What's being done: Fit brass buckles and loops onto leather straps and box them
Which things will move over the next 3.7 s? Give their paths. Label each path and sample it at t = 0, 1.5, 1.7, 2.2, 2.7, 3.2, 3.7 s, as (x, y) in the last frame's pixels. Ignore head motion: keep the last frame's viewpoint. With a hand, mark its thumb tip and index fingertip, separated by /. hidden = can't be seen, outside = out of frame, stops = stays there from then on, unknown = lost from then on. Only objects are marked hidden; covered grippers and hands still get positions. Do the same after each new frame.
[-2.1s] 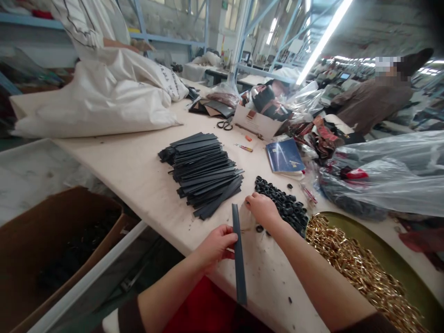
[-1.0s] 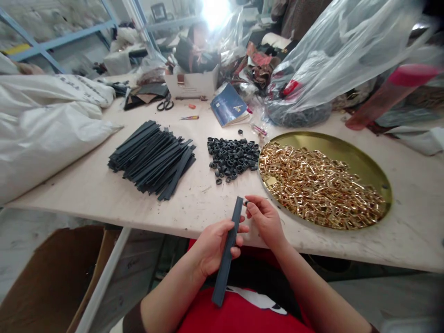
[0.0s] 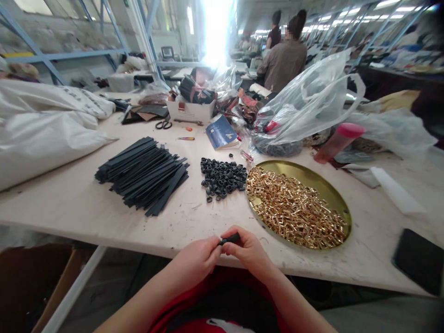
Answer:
black leather strap: (229, 240) (216, 228) (213, 230) (216, 229) (215, 251) (221, 243) (217, 247)
brass buckle: hidden (224, 230) (224, 231) (231, 225) (218, 246) (219, 247) (215, 246)
left hand: (222, 247)/(223, 256) (226, 232)/(222, 235) (224, 232)/(222, 236) (214, 235)/(218, 244) (220, 257)/(220, 257) (221, 248)/(218, 255) (215, 250)/(215, 258)
right hand: (225, 243)/(226, 237) (225, 228)/(229, 231) (225, 235)/(229, 237) (232, 226)/(232, 221) (220, 247)/(223, 247) (224, 240)/(224, 248) (221, 250)/(221, 251)

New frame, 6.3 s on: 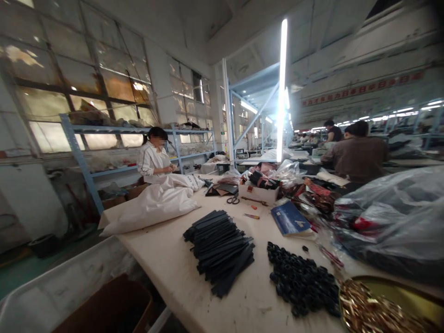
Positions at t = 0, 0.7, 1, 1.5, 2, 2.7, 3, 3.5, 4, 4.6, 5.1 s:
black leather strap: hidden outside outside outside outside (275, 331) (279, 332) stops
black leather strap: hidden hidden hidden hidden hidden hidden hidden (256, 318) (255, 328) outside outside

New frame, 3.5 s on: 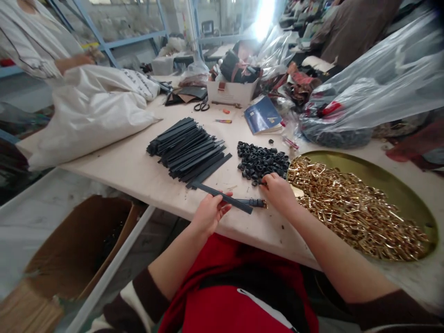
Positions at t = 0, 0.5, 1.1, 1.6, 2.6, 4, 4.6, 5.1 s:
black leather strap: (222, 197) (221, 203) (257, 263) (253, 240) (265, 211) (265, 212) (267, 223) (266, 224)
brass buckle: hidden hidden hidden hidden hidden (279, 210) (280, 215) (265, 229)
small black leather loop: hidden (282, 194) (283, 219) (278, 219) hidden hidden hidden hidden
left hand: (225, 197)/(224, 194) (231, 211)/(231, 206) (263, 223)/(254, 223) (260, 221)/(264, 218) (262, 214)/(258, 223) (277, 214)/(269, 220) (266, 227)/(262, 236) (264, 230)/(263, 241)
right hand: (262, 185)/(262, 184) (273, 194)/(271, 191) (287, 212)/(273, 216) (282, 217)/(277, 217) (267, 211)/(268, 214) (279, 217)/(278, 208) (282, 217)/(282, 214) (270, 226)/(268, 230)

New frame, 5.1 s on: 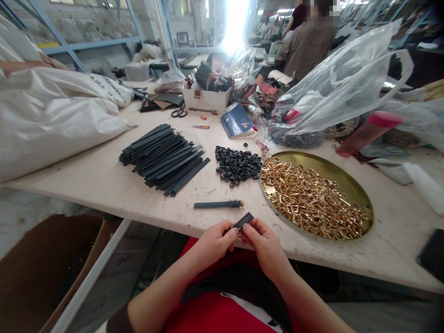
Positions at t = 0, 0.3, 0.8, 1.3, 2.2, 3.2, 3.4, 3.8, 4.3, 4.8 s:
black leather strap: (240, 224) (238, 227) (239, 231) (230, 208) (231, 216) (229, 224) (227, 223) (234, 229) (234, 233) (237, 244)
brass buckle: (239, 228) (238, 233) (234, 229) hidden hidden hidden (244, 219) (254, 226) (246, 227) (250, 237)
left hand: (238, 230)/(238, 240) (236, 230)/(234, 245) (235, 234)/(234, 246) (232, 214)/(231, 208) (236, 217)/(235, 225) (235, 226)/(232, 227) (236, 226)/(234, 227) (238, 235)/(240, 232) (239, 239)/(241, 238) (238, 247)/(240, 232)
right hand: (242, 225)/(242, 230) (241, 225)/(239, 228) (239, 233)/(241, 233) (239, 201)/(235, 211) (242, 211)/(240, 205) (238, 227)/(233, 229) (238, 223)/(238, 227) (240, 225)/(240, 226) (239, 224)/(239, 228) (242, 236)/(240, 240)

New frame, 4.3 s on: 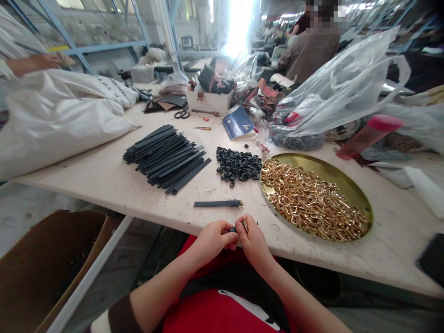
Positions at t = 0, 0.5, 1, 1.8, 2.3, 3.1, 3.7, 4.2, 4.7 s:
black leather strap: (233, 230) (235, 239) (236, 234) (224, 201) (216, 195) (215, 204) (212, 201) stops
black leather strap: (193, 175) (193, 175) (193, 175) (193, 175) (193, 175) (202, 166) (202, 235) (202, 223) (231, 200)
brass buckle: (245, 226) (248, 235) (252, 233) (243, 207) (237, 195) hidden hidden (239, 201) (239, 201)
left hand: (237, 237)/(240, 236) (237, 244)/(239, 230) (235, 239)/(235, 247) (228, 209)/(224, 216) (217, 188)/(214, 191) (197, 175)/(198, 176) (225, 211)/(230, 211) (212, 204)/(218, 201) (228, 204)/(230, 215)
right hand: (239, 222)/(238, 226) (240, 234)/(239, 238) (243, 229)/(238, 232) (233, 203)/(229, 203) (227, 191)/(225, 195) (240, 202)/(236, 200) (231, 195)/(230, 198) (233, 185)/(233, 188) (239, 192)/(242, 197)

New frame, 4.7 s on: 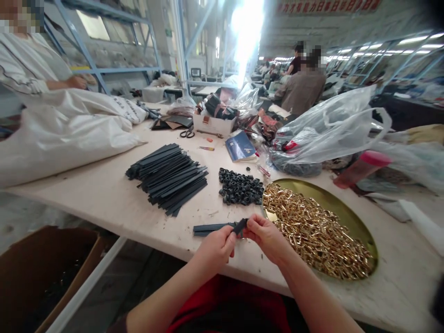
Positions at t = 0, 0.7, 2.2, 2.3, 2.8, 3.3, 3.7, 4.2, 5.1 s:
black leather strap: (237, 228) (242, 234) (239, 242) (237, 243) (243, 255) (247, 255) (246, 252) (243, 240) (231, 219)
brass buckle: hidden hidden (250, 254) (252, 246) (246, 251) (247, 263) (239, 252) (238, 239) hidden
left hand: (235, 233)/(236, 246) (246, 238)/(247, 236) (249, 252)/(245, 255) (241, 249)/(242, 253) (247, 259)/(248, 261) (246, 262)/(246, 267) (244, 259)/(240, 267) (244, 248)/(236, 252) (232, 219)/(231, 224)
right hand: (247, 222)/(249, 227) (252, 234)/(250, 236) (249, 255)/(246, 247) (254, 246)/(252, 240) (248, 251)/(247, 253) (255, 247)/(252, 258) (245, 255)/(248, 257) (244, 240)/(246, 242) (248, 204)/(247, 204)

